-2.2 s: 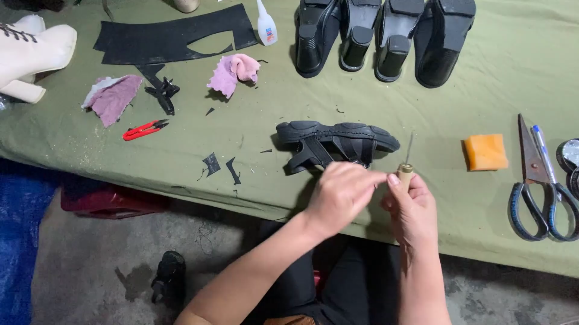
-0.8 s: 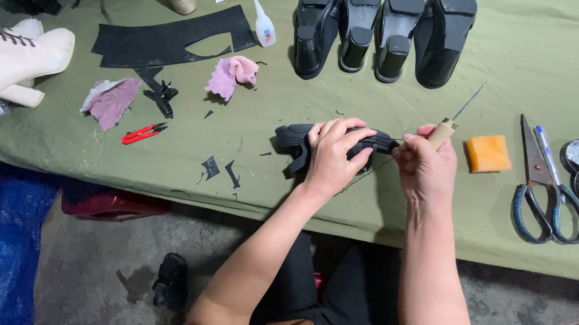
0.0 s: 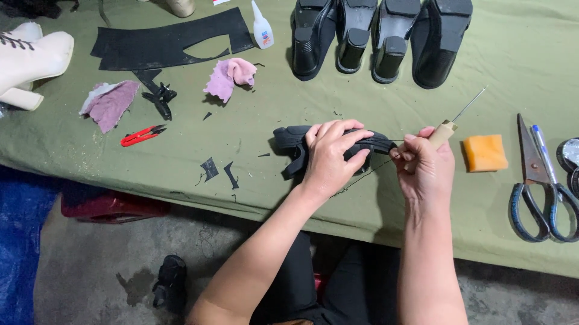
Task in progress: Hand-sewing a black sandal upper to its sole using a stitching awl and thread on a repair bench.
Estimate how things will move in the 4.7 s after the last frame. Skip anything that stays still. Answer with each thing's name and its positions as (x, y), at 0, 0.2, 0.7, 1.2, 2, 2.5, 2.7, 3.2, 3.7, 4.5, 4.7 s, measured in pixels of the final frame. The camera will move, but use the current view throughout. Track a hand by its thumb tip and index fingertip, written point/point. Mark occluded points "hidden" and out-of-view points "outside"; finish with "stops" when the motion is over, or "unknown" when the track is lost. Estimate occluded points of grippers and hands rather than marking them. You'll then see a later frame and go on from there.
black strappy sandal: (335, 146) (335, 146) (335, 145) (332, 148) (332, 148) (332, 148) (332, 148) (332, 148) (327, 145) stops
wooden-handled stitching awl: (448, 127) (447, 127) (434, 160) (394, 200) (380, 213) (377, 212) (384, 210) (368, 182) (310, 140) (332, 126) (314, 133)
black sewing thread: (371, 172) (371, 172) (371, 194) (367, 197) (227, 164) (164, 113) (183, 117) (177, 140) (116, 169) (106, 183) (105, 182)
left hand: (367, 151)/(370, 136) (366, 151)/(369, 136) (366, 153)/(368, 126) (354, 177)/(357, 152) (209, 167)/(211, 120) (125, 91)/(117, 63) (156, 96)/(145, 74) (126, 117)/(119, 95) (58, 145)/(36, 114) (50, 158)/outside (38, 157)/outside
right hand: (404, 138)/(422, 132) (403, 137)/(421, 132) (405, 163)/(411, 161) (366, 207)/(370, 204) (358, 222)/(359, 218) (357, 220)/(357, 216) (363, 217)/(364, 214) (341, 193)/(347, 188) (297, 160)/(296, 135) (311, 140)/(313, 131) (297, 150)/(295, 136)

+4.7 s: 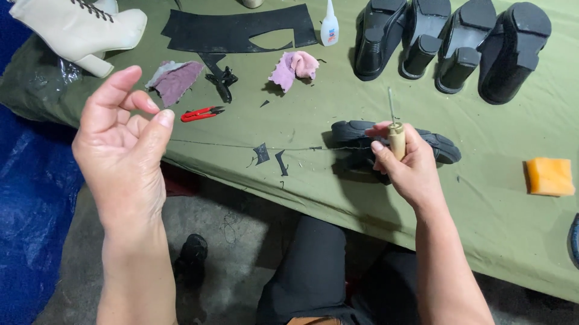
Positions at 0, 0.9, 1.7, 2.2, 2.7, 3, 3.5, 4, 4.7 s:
wooden-handled stitching awl: (396, 129) (448, 127) (495, 190) (445, 199) (439, 193) (438, 190) (437, 188) stops
left hand: (172, 112)/(137, 72) (162, 140)/(132, 110) (249, 153)/(237, 130) (430, 158)/(447, 124) (433, 148)/(445, 134) stops
right hand: (376, 143)/(375, 131) (413, 134)/(424, 126) (464, 190)/(472, 180) (449, 205)/(435, 194) (441, 198)/(430, 187) (440, 196)/(429, 185) (436, 195)/(431, 186) (427, 194)/(441, 186) (435, 194)/(430, 187)

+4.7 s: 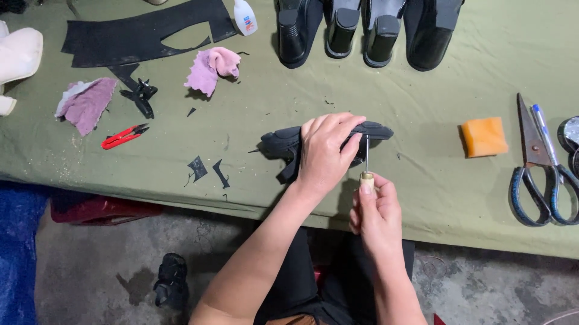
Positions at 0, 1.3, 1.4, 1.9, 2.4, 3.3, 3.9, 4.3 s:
black strappy sandal: (326, 144) (325, 144) (325, 143) (326, 142) (326, 139) (325, 134) (326, 136) (327, 129)
wooden-handled stitching awl: (366, 178) (364, 180) (364, 179) (365, 176) (364, 170) (359, 159) (362, 160) (366, 148)
left hand: (360, 134)/(364, 120) (356, 133)/(362, 121) (357, 133)/(362, 120) (356, 133)/(363, 120) (356, 127)/(362, 116) (357, 123)/(362, 107) (358, 124)/(364, 108) (357, 113)/(362, 96)
right hand: (367, 184)/(363, 176) (367, 185)/(357, 178) (367, 184)/(358, 177) (368, 181)/(358, 175) (371, 176)/(356, 167) (358, 166)/(357, 155) (357, 166)/(372, 155) (361, 156)/(375, 145)

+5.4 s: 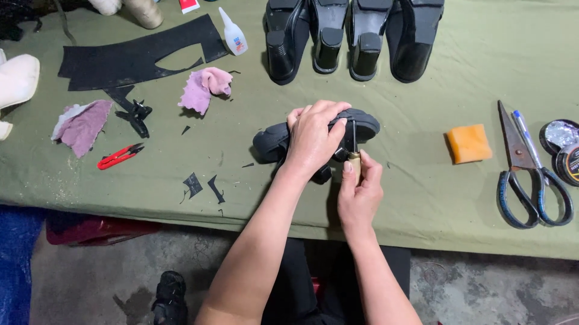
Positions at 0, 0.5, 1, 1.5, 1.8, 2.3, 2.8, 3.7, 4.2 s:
right hand: (350, 165)/(362, 152) (353, 165)/(353, 156) (351, 164)/(355, 147) (349, 167)/(361, 146) (350, 166)/(354, 151) (354, 167)/(346, 152) (358, 169)/(349, 155) (354, 161)/(350, 151) (361, 169)/(365, 156)

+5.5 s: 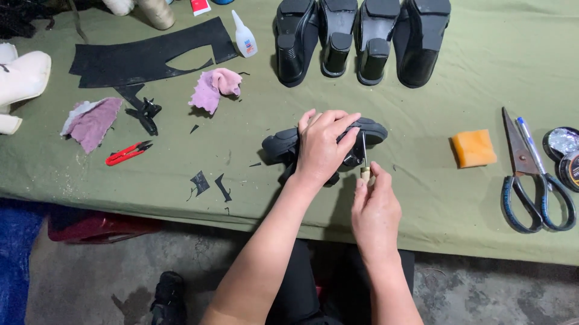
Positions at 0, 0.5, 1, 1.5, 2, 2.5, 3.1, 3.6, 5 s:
wooden-handled stitching awl: (365, 171) (362, 166) (368, 171) (361, 167) (355, 164) (359, 163) (359, 160) (361, 159) (363, 156)
right hand: (364, 182)/(373, 168) (367, 176)/(361, 167) (366, 180)/(374, 166) (364, 174)/(361, 162) (357, 170)/(361, 158) (355, 168)/(368, 155) (361, 165)/(364, 152) (359, 166)/(369, 152) (367, 159)/(366, 150)

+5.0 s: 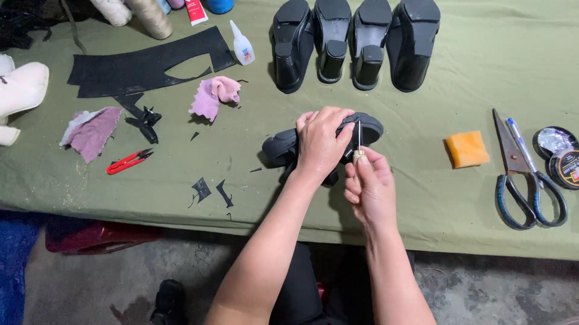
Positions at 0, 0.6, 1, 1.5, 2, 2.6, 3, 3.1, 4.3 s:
wooden-handled stitching awl: (359, 155) (363, 158) (361, 158) (362, 156) (360, 156) (360, 156) (361, 158) (363, 162) (363, 167)
left hand: (353, 126)/(352, 114) (354, 128)/(354, 116) (354, 129)/(354, 116) (354, 127)/(355, 114) (354, 127)/(354, 114) (353, 128)/(354, 115) (353, 131)/(355, 118) (355, 134)/(356, 120) (358, 141)/(355, 119)
right hand: (364, 157)/(362, 149) (363, 163)/(368, 153) (365, 161)/(363, 150) (363, 161)/(365, 149) (359, 160)/(367, 148) (362, 159)/(364, 149) (360, 165)/(368, 152) (363, 168)/(366, 156) (368, 172)/(361, 166)

